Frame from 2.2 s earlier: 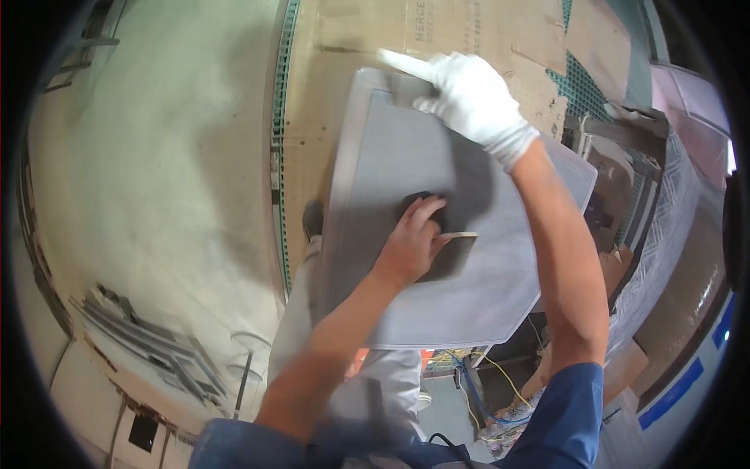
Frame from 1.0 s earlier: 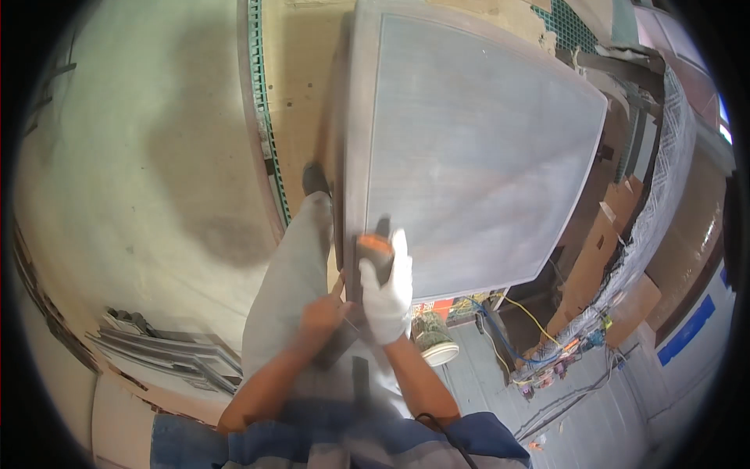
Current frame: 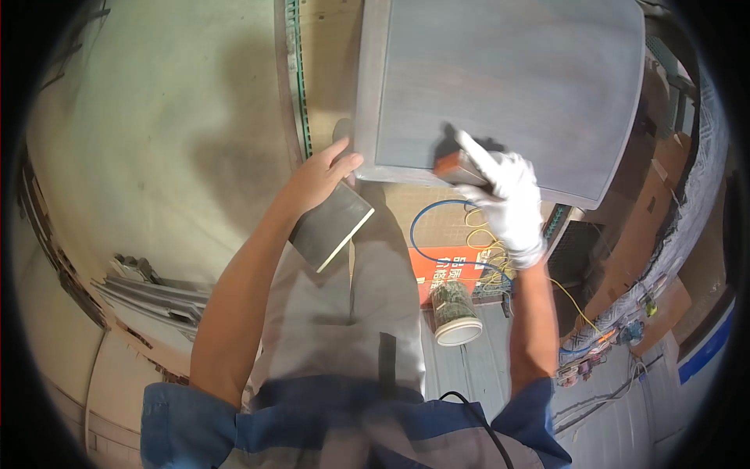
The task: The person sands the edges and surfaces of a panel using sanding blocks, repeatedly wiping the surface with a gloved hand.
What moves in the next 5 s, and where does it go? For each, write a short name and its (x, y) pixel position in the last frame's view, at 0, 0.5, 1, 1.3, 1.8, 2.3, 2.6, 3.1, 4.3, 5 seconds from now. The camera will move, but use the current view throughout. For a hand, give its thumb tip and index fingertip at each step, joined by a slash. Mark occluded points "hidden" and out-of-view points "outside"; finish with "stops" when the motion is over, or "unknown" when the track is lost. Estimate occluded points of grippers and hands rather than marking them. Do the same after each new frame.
orange-backed sanding block: (461, 168) (468, 169) (578, 192) (563, 181) (544, 163) (528, 117) (518, 105) (580, 171) (572, 172) (395, 111)
flat gray sanding sponge: (332, 225) (341, 224) (316, 218) (301, 214) (278, 209) outside outside outside outside outside
left hand: (359, 159)/(345, 141) (369, 154)/(352, 141) (336, 145)/(340, 155) (291, 147)/(292, 168) (272, 128)/(261, 139) outside outside outside outside outside
right hand: (463, 185)/(471, 126) (461, 176)/(440, 128) (564, 198)/(567, 163) (557, 193)/(560, 164) (552, 164)/(550, 166) (516, 109)/(532, 118) (524, 94)/(526, 100) (596, 175)/(612, 201) (593, 177)/(601, 195) (441, 126)/(472, 152)

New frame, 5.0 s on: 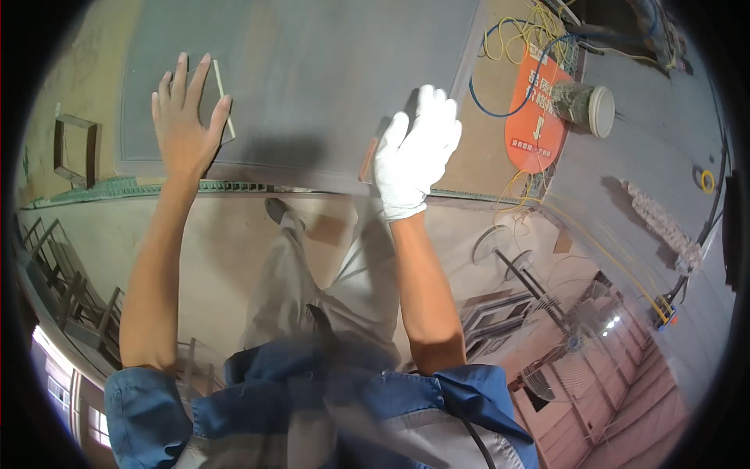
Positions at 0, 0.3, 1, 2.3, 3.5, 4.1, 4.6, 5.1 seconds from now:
orange-backed sanding block: (375, 159) (449, 14) outside (357, 81) (358, 71) outside outside outside
flat gray sanding sponge: (212, 106) (223, 111) (211, 125) (161, 94) (150, 114) (168, 149) (151, 153) (166, 149)
left hand: (226, 97)/(211, 56) (224, 106)/(219, 66) (210, 127)/(203, 87) (150, 82)/(140, 56) (133, 105)/(118, 88) (142, 146)/(128, 130) (137, 146)/(124, 126) (145, 141)/(132, 128)
right hand: (396, 118)/(428, 92) outside outside (378, 19)/(398, 40) (397, 27)/(444, 1) outside outside outside

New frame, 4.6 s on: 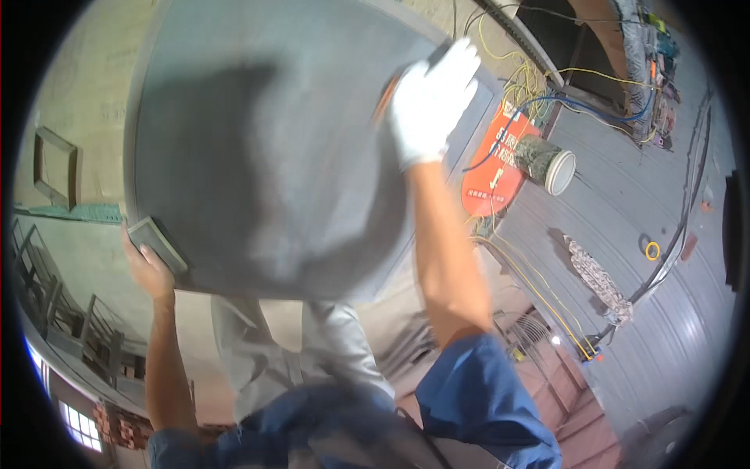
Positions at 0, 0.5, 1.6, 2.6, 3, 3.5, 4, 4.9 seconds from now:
orange-backed sanding block: (391, 100) (425, 40) (286, 265) (256, 270) (255, 238) (330, 126) (363, 84) (347, 65)
flat gray sanding sponge: (157, 246) (171, 242) (167, 211) (160, 207) (157, 205) (171, 227) (181, 254) (180, 263)
left hand: (143, 241)/(125, 218) (151, 238)/(133, 218) (149, 209)/(131, 188) (143, 210)/(127, 185) (143, 208)/(125, 182) (141, 226)/(130, 206) (160, 247)/(146, 233) (165, 255)/(154, 246)
right hand: (419, 75)/(465, 50) (446, 20)/(481, 8) (304, 239)/(335, 222) (269, 227)/(315, 204) (270, 202)/(324, 182) (349, 98)/(402, 81) (388, 50)/(439, 27) (384, 23)/outside

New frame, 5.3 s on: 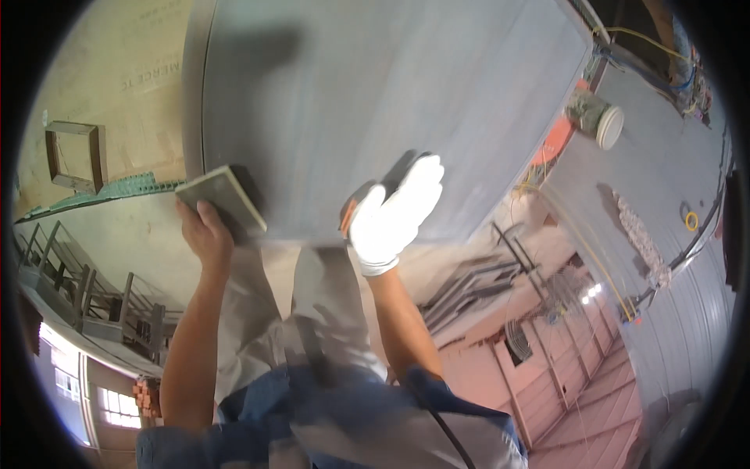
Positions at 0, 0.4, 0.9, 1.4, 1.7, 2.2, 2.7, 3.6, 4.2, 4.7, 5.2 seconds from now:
orange-backed sanding block: (353, 215) (345, 171) (336, 109) (351, 59) (297, 207) (372, 15) outside (277, 184) (261, 133) (255, 160) (241, 212)
flat gray sanding sponge: (224, 204) (226, 206) (230, 188) (237, 195) (240, 126) (239, 164) (242, 165) (131, 177) (156, 183) (157, 211) (159, 235)
left hand: (196, 202)/(183, 194) (201, 202)/(199, 192) (205, 181)/(207, 177) (209, 189)/(203, 180) (215, 117)/(203, 118) (227, 152)/(204, 143) (223, 159)/(199, 140) (114, 175)/(112, 154) (250, 177)/(246, 118) (232, 167)/(231, 116) (231, 226)/(228, 195)
right hand: (385, 172)/(432, 145) outside (385, 57)/(451, 39) (374, 20)/(440, 1) (326, 159)/(372, 119) outside outside (301, 136)/(352, 100) (282, 62)/(303, 64) (257, 174)/(243, 145) (254, 226)/(234, 217)

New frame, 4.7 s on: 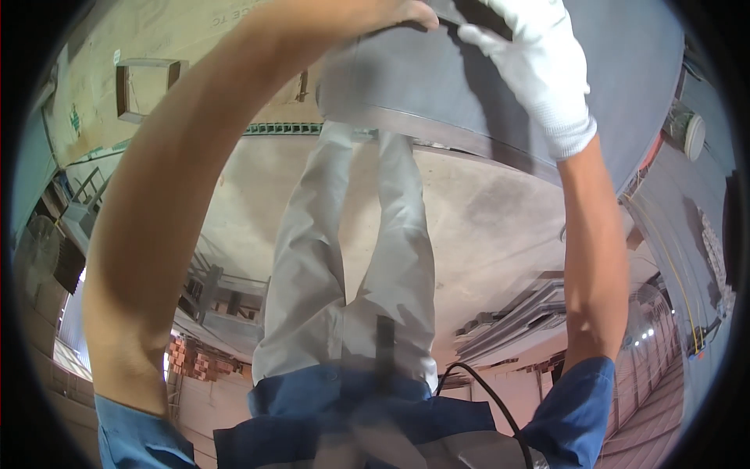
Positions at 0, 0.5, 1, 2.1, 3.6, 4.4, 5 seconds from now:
orange-backed sanding block: (471, 16) (422, 85) (423, 27) (389, 90) (436, 106) hidden hidden
flat gray sanding sponge: (293, 56) (277, 99) (281, 41) (318, 144) (311, 113) outside hidden
left hand: (431, 20)/outside (392, 110)/(404, 64) (381, 67)/(413, 18) (361, 132)/(342, 93) (416, 118)/(439, 61) unknown
right hand: (465, 35)/outside (436, 107)/(421, 80) (420, 71)/(415, 55) (421, 103)/(388, 78) (447, 121)/(435, 86) unknown

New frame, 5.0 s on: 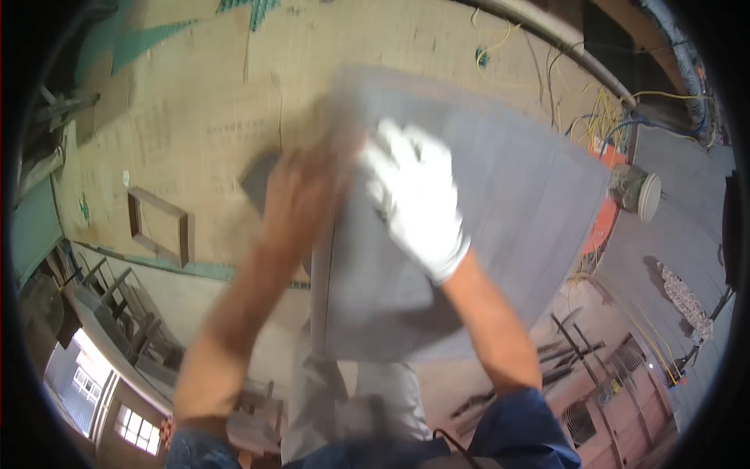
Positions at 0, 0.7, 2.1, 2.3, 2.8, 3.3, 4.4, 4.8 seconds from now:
orange-backed sanding block: (370, 152) (376, 182) (407, 192) (414, 162) (368, 312) (363, 294) (359, 210) (357, 166)
flat gray sanding sponge: (265, 182) (279, 207) (298, 201) (303, 177) (304, 320) (286, 309) (273, 352) (319, 358)
left hand: (355, 166)/(362, 130) (350, 179)/(362, 149) (385, 215)/(391, 180) (388, 186)/(392, 155) (361, 321)/(366, 302) (345, 302)/(352, 288) (280, 350)/(279, 340) (333, 355)/(320, 331)
right hand: (379, 176)/(372, 144) (373, 200)/(369, 162) (411, 221)/(401, 193) (418, 189)/(408, 159) (377, 325)/(370, 308) (371, 312)/(362, 294) (346, 283)/(330, 261) (345, 182)/(336, 148)

